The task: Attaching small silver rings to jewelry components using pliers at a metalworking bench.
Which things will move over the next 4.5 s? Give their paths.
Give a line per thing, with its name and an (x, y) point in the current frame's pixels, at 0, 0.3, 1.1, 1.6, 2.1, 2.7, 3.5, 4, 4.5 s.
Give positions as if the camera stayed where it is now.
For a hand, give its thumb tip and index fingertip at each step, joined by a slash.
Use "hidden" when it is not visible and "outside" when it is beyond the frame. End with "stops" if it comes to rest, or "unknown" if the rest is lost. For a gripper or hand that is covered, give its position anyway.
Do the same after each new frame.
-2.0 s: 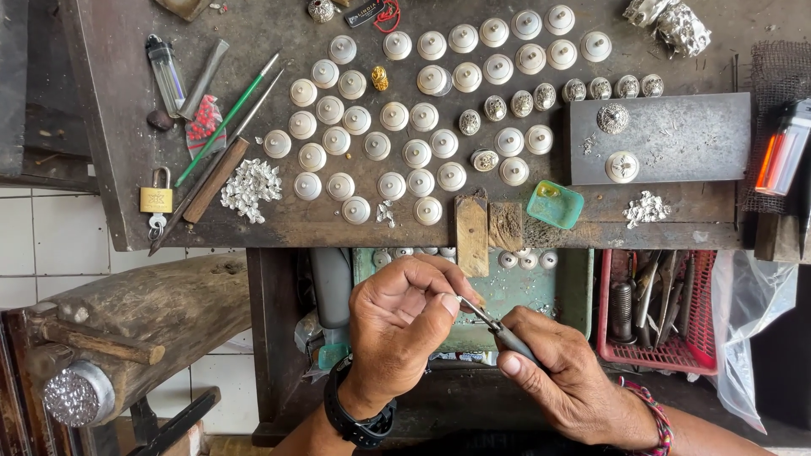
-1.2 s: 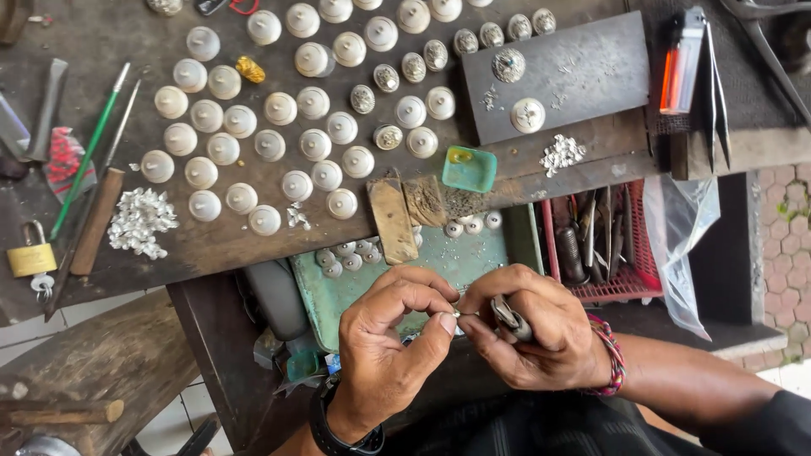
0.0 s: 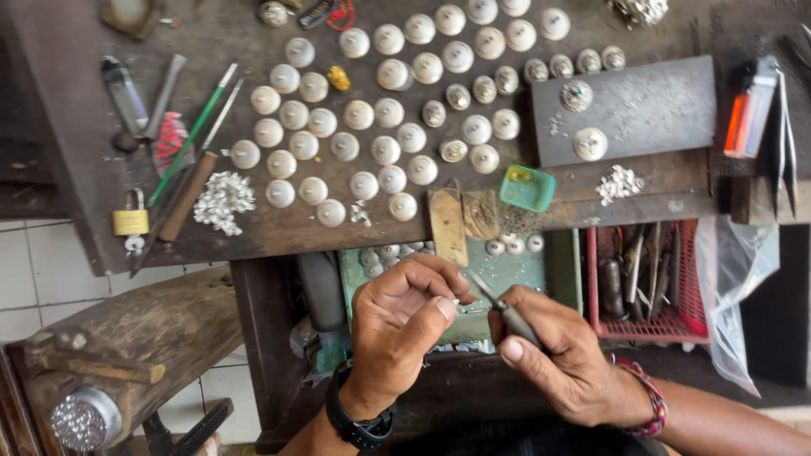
grey-handled pliers: (512, 318) (483, 326) (481, 325) (484, 325) (538, 328) (568, 311) (559, 322) (487, 328) (480, 327)
tiny silver jewelry piece: (456, 300) (433, 290) (433, 290) (434, 289) (457, 303) (514, 304) (493, 313) (432, 294) (431, 294)
left hand: (448, 300)/(450, 307) (425, 297)/(423, 299) (425, 296)/(425, 300) (425, 293)/(425, 297) (450, 304)/(453, 313) (502, 310)/(504, 304) (485, 311)/(489, 316) (425, 297)/(425, 302) (422, 298)/(422, 302)
right hand: (508, 346)/(500, 348) (489, 350)/(470, 352) (490, 349)/(475, 356) (488, 348)/(485, 352) (500, 343)/(533, 350) (529, 314)/(570, 339) (510, 325)/(553, 325) (492, 353)/(474, 351) (485, 353)/(470, 353)

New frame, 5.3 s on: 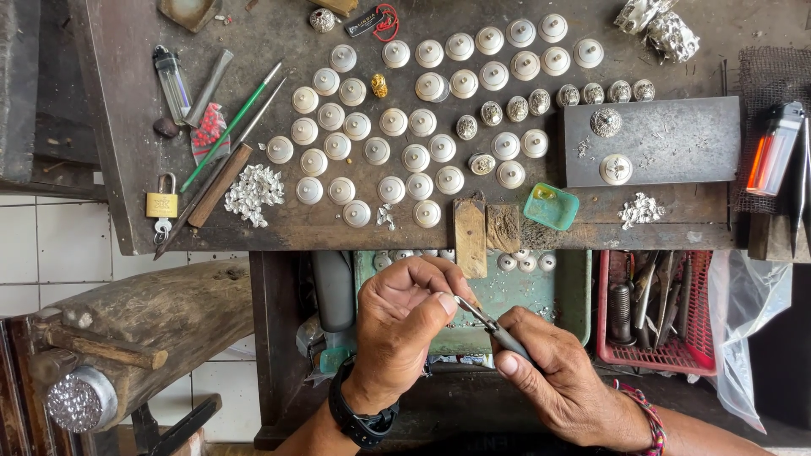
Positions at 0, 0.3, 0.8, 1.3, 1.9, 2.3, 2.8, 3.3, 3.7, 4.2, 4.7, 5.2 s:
grey-handled pliers: (502, 336) (501, 335) (503, 335) (584, 351) (576, 340) (708, 225) (749, 207) (718, 232) (712, 245) (703, 263) (692, 286) (575, 369)
tiny silver jewelry piece: (456, 299) (456, 299) (454, 297) (520, 337) hidden hidden hidden hidden hidden hidden hidden hidden
tiny silver jewelry piece: hidden hidden hidden hidden hidden hidden hidden hidden hidden (383, 202) (464, 272) (530, 318)
left hand: (450, 301)/(449, 306) (450, 300)/(450, 304) (447, 301)/(447, 305) (511, 335)/(512, 341) (516, 324)/(527, 329) (544, 324)/(542, 310) (552, 310)/(548, 307) (407, 251)/(406, 237) (365, 218)/(379, 202) (375, 214)/(385, 211) (449, 271)/(452, 274) (522, 311)/(527, 320)
right hand: (506, 360)/(499, 364) (508, 358)/(497, 362) (503, 357)/(522, 366) (536, 345)/(596, 361) (554, 335)/(567, 337) (676, 232)/(678, 232) (702, 216)/(726, 251) (657, 223)/(661, 218) (654, 230)/(657, 223) (649, 226)/(660, 222) (612, 282)/(659, 314) (537, 342)/(583, 354)

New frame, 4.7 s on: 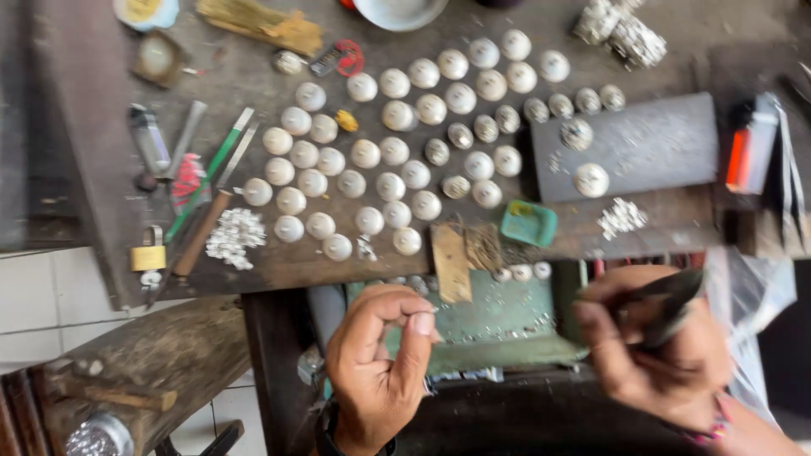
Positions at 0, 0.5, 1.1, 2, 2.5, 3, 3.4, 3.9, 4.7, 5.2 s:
grey-handled pliers: (669, 308) (561, 398) (580, 372) (542, 351) (488, 364) (488, 362) (489, 363) (518, 362) (560, 377) (524, 356)
tiny silver jewelry piece: (435, 312) (512, 347) (520, 349) (475, 342) (440, 328) (442, 327) (443, 327) (457, 332) (506, 356) (461, 337)
left hand: (419, 313)/(424, 313) (502, 342)/(510, 348) (511, 352)/(512, 352) (468, 347)/(466, 348) (431, 333)/(431, 337) (432, 333)/(432, 337) (433, 330)/(431, 338) (452, 336)/(450, 340) (500, 352)/(506, 356) (454, 335)/(456, 341)
right hand: (589, 306)/(638, 338) (521, 372)/(567, 382) (536, 352)/(584, 374) (517, 375)/(540, 382) (491, 389)/(479, 387) (489, 388)/(478, 382) (490, 386)/(491, 384) (507, 380)/(509, 375) (517, 362)/(574, 385) (518, 380)/(509, 380)

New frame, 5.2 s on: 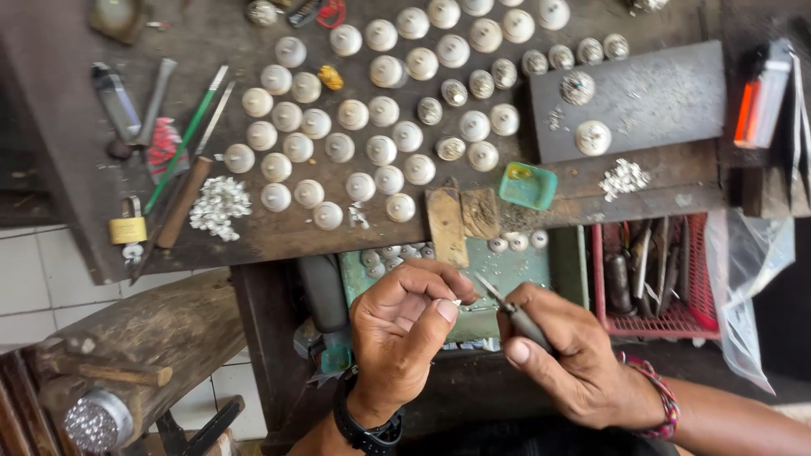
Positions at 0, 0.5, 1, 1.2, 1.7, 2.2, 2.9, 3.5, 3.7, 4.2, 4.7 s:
grey-handled pliers: (522, 322) (485, 329) (487, 328) (489, 329) (556, 344) (567, 326) (544, 314) (481, 329) (482, 327) stops
tiny silver jewelry piece: (457, 303) (434, 296) (435, 296) (437, 296) (489, 321) (514, 328) (480, 313) (430, 295) stops
left hand: (451, 301)/(453, 307) (423, 296)/(426, 300) (425, 298)/(427, 303) (426, 299)/(426, 301) (480, 320)/(483, 323) (507, 323)/(506, 325) (474, 311)/(471, 317) (424, 302)/(422, 303) stops
right hand: (516, 345)/(507, 347) (495, 356)/(476, 356) (492, 351)/(487, 359) (492, 352)/(503, 357) (508, 340)/(565, 350) (525, 323)/(561, 341) (507, 338)/(554, 348) (488, 354)/(473, 358) (488, 355)/(475, 356) (488, 349)/(486, 356) (488, 350)/(514, 355)

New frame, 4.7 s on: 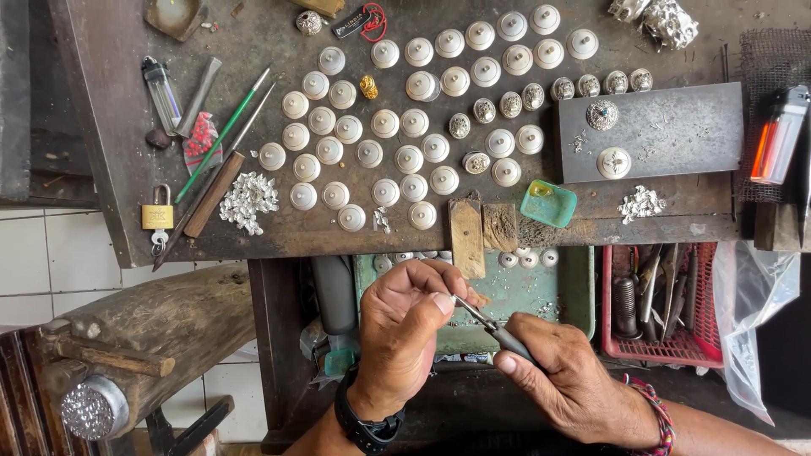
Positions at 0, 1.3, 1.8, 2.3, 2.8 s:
grey-handled pliers: (503, 337) (504, 339) (502, 339) (503, 342) (586, 349)
tiny silver jewelry piece: (454, 298) (457, 303) (456, 302) (456, 302) (517, 339)
left hand: (447, 301)/(446, 304) (451, 306)/(450, 309) (451, 305)/(448, 310) (450, 306)/(448, 309) (507, 338)/(508, 344)
right hand: (504, 359)/(527, 367) (512, 364)/(492, 365) (508, 363)/(498, 371) (504, 365)/(516, 371) (534, 347)/(568, 353)

